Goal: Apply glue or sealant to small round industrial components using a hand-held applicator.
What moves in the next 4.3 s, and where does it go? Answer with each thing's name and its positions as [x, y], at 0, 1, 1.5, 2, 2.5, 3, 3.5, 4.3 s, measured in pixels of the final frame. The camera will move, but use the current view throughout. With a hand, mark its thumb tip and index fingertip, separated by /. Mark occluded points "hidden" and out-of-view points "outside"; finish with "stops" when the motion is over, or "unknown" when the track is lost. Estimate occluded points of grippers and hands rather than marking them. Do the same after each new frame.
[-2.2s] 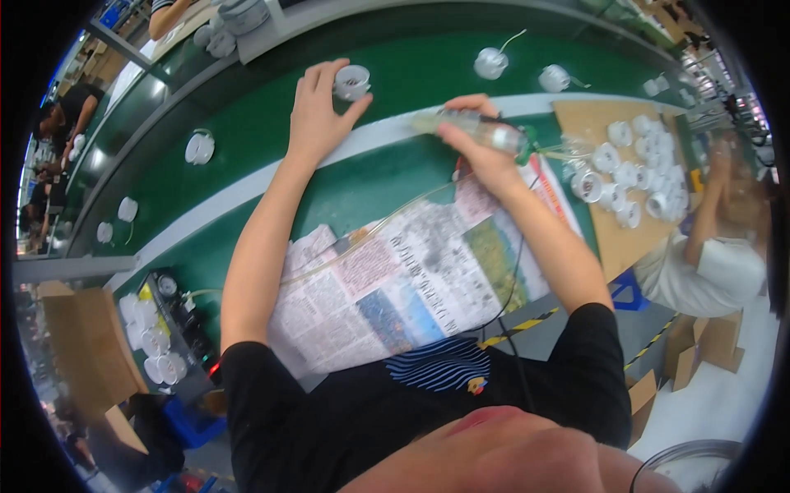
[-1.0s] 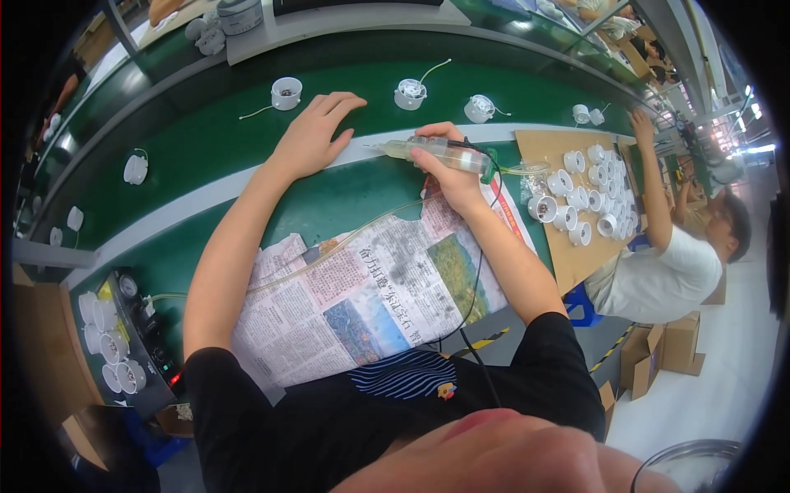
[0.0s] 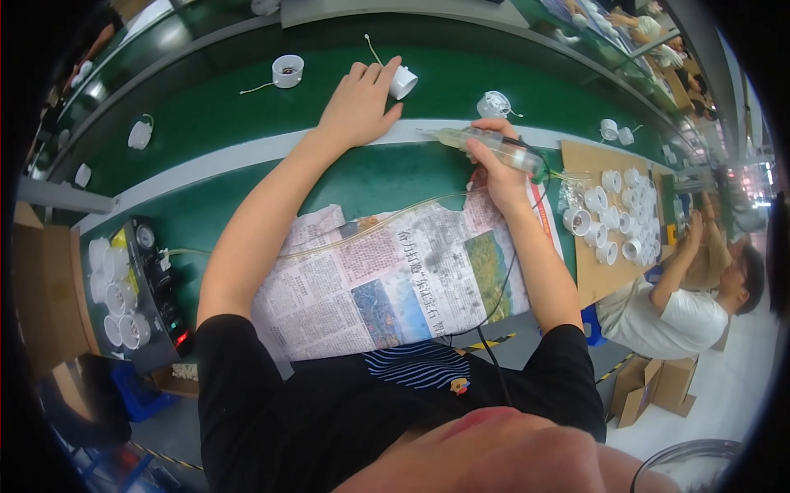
white round wired component: [401, 81] [384, 93] [410, 104] [416, 108] [415, 109] [408, 105] [247, 94] [247, 94]
white round wired component: [494, 106] [494, 106] [494, 106] [494, 106] [494, 106] [494, 106] [415, 100] [410, 90]
left hand: [393, 100]/[405, 63] [391, 110]/[403, 77] [419, 124]/[430, 90] [418, 128]/[432, 95] [419, 127]/[435, 94] [414, 117]/[427, 84] [415, 112]/[426, 83] [401, 81]/[405, 75]

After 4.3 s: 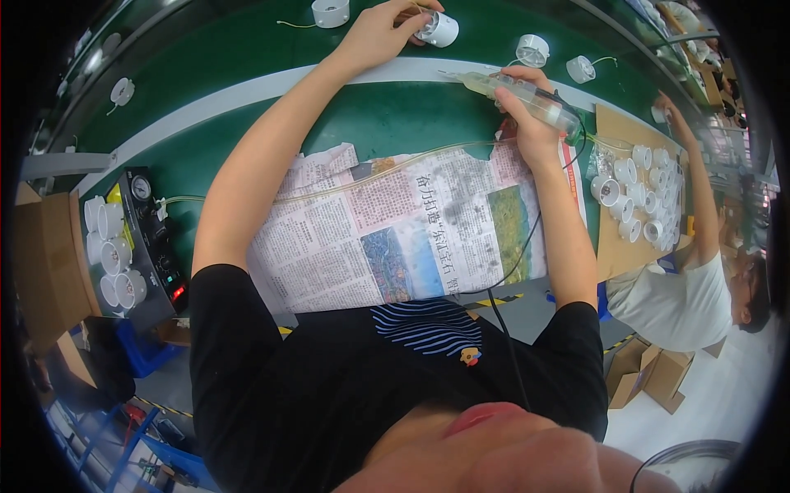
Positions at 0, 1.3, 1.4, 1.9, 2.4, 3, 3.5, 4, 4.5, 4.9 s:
translucent glue syringe applicator: [528, 99] [531, 92] [531, 93] [534, 94] [529, 90] [531, 89] [549, 261] [562, 258] [562, 240] [564, 239]
white round wired component: [438, 28] [446, 44] [445, 43] [448, 42] [449, 42] [447, 40] hidden hidden hidden hidden
left hand: [428, 18]/[433, 12] [443, 61]/[459, 24] [440, 61]/[455, 25] [440, 61]/[457, 23] [443, 61]/[456, 24] [438, 57]/[450, 21] [442, 40]/[448, 10] [440, 41]/[449, 10] [442, 48]/[455, 18] [442, 48]/[447, 20]
right hand: [496, 90]/[502, 71] [502, 81]/[513, 60] [501, 82]/[512, 60] [506, 82]/[512, 62] [506, 80]/[513, 61] [524, 81]/[525, 62] [561, 334]/[591, 314] [565, 316]/[607, 292] [557, 294]/[604, 268] [560, 300]/[625, 264]

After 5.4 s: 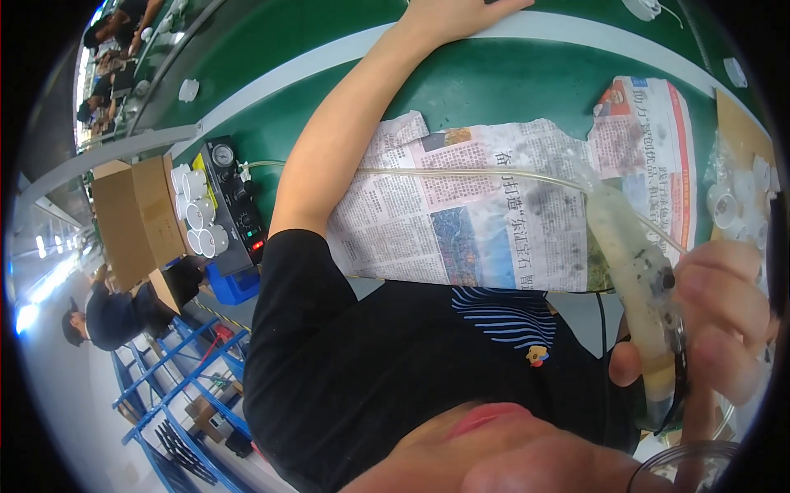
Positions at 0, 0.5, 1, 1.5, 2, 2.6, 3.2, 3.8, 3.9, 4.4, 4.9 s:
translucent glue syringe applicator: [638, 281] [644, 285] [625, 289] [652, 263] [662, 181] [616, 57] [616, 29] [594, 32] [594, 30] [594, 30] [606, 27]
left hand: outside [527, 6]/outside [534, 12]/outside [533, 6]/outside outside outside [489, 5]/outside [503, 23]/outside [504, 27]/outside [504, 26]/outside outside
right hand: [623, 346]/[713, 353] [623, 375]/[716, 387] [609, 406]/[701, 437] [607, 416]/[704, 432] [698, 271]/[730, 114] [630, 37]/[593, 27] [592, 8]/outside [561, 25]/outside [563, 25]/outside [563, 25]/outside [571, 13]/outside

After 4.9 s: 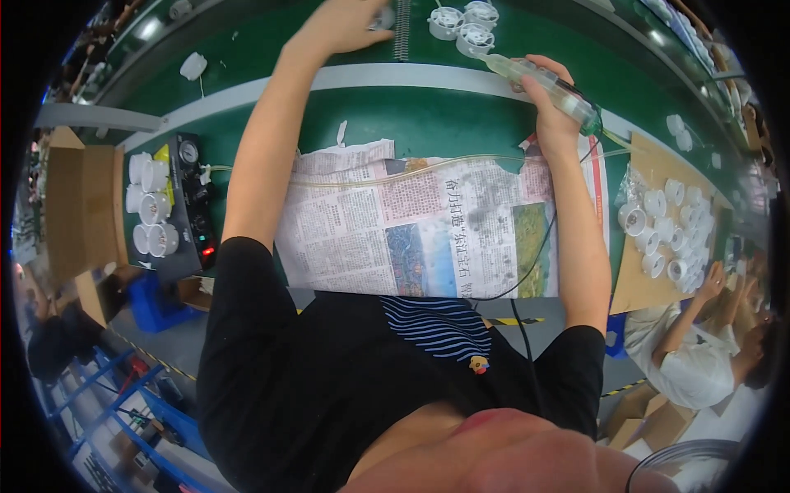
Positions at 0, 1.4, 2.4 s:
white round wired component: [383, 18] [250, 31] [250, 31]
white round wired component: [446, 22] [453, 62] [411, 8]
left hand: [400, 31]/[403, 3] [450, 85]/[462, 48] [421, 23]/outside
right hand: [522, 77]/[528, 57] [509, 89]/[514, 68] [530, 86]/[533, 68]

